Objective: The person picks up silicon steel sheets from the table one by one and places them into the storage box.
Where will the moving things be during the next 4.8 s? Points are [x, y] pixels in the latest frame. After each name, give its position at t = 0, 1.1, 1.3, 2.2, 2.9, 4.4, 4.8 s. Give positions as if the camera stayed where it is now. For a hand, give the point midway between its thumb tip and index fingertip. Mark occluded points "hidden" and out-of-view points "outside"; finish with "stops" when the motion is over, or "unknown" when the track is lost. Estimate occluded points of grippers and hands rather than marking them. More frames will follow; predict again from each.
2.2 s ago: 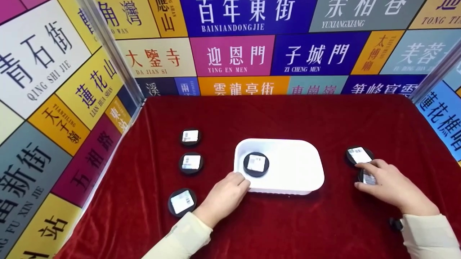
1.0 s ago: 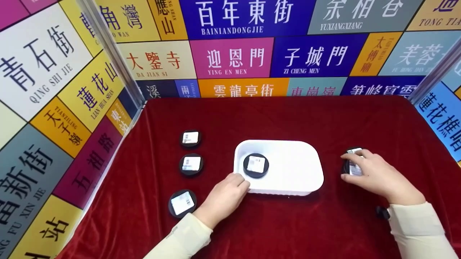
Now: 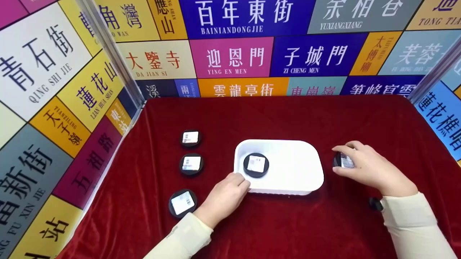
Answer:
round black disc with white label: [345, 160] [330, 157] [327, 156] [317, 157] [312, 156] [295, 155] [293, 155]
right hand: [337, 156] [323, 153] [321, 152] [313, 152] [306, 153] [291, 154] [288, 153]

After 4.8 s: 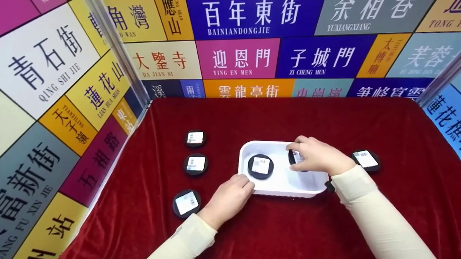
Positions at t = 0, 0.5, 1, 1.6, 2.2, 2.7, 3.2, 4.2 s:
round black disc with white label: [298, 157] [289, 157] [285, 159] [284, 161] [285, 165] stops
right hand: [293, 155] [285, 156] [281, 158] [280, 161] [281, 164] [282, 167] [283, 170] [284, 163]

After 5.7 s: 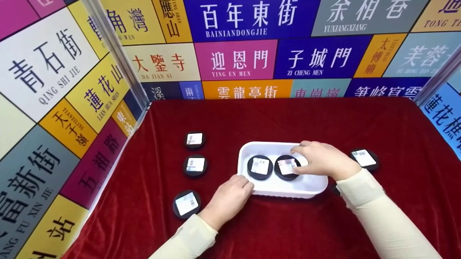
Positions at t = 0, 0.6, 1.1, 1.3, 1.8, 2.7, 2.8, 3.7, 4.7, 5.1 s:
right hand: [297, 159] [301, 158] [307, 155] [309, 155] [315, 152] [328, 150] [329, 150] [337, 152] [345, 152] [347, 152]

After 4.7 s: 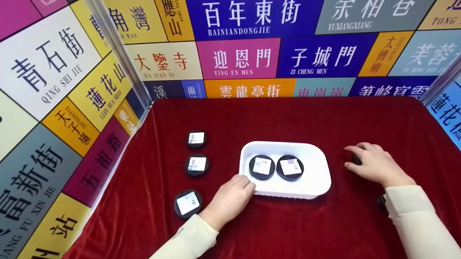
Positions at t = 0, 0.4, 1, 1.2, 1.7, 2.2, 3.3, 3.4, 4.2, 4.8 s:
round black disc with white label: [359, 160] [359, 160] [359, 160] [359, 160] [359, 160] [360, 159] [362, 158] [363, 158] [360, 153] [357, 151]

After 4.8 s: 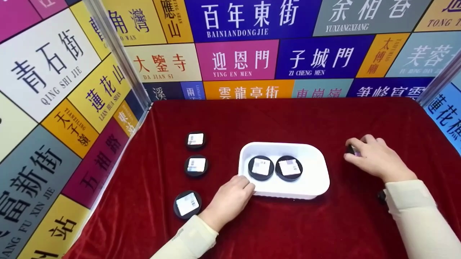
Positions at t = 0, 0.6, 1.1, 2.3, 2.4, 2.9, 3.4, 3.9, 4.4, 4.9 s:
round black disc with white label: [354, 150] [343, 149] [338, 149] [327, 152] [326, 152] [318, 154] [313, 155] [308, 155] [304, 156] [299, 157]
right hand: [349, 147] [339, 147] [334, 146] [321, 149] [320, 150] [312, 152] [307, 153] [301, 154] [298, 156] [293, 157]

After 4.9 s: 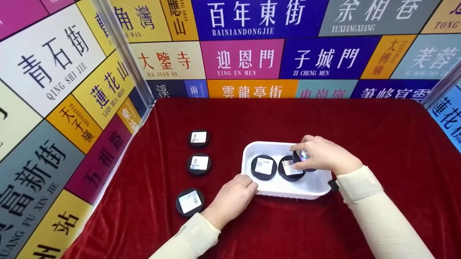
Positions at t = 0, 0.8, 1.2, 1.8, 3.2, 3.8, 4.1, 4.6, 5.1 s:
round black disc with white label: [303, 157] [294, 159] [292, 161] [290, 162] [288, 165] [289, 163] stops
right hand: [296, 157] [290, 160] [288, 161] [286, 163] [285, 165] [284, 163] [286, 161] [290, 159] [293, 160]

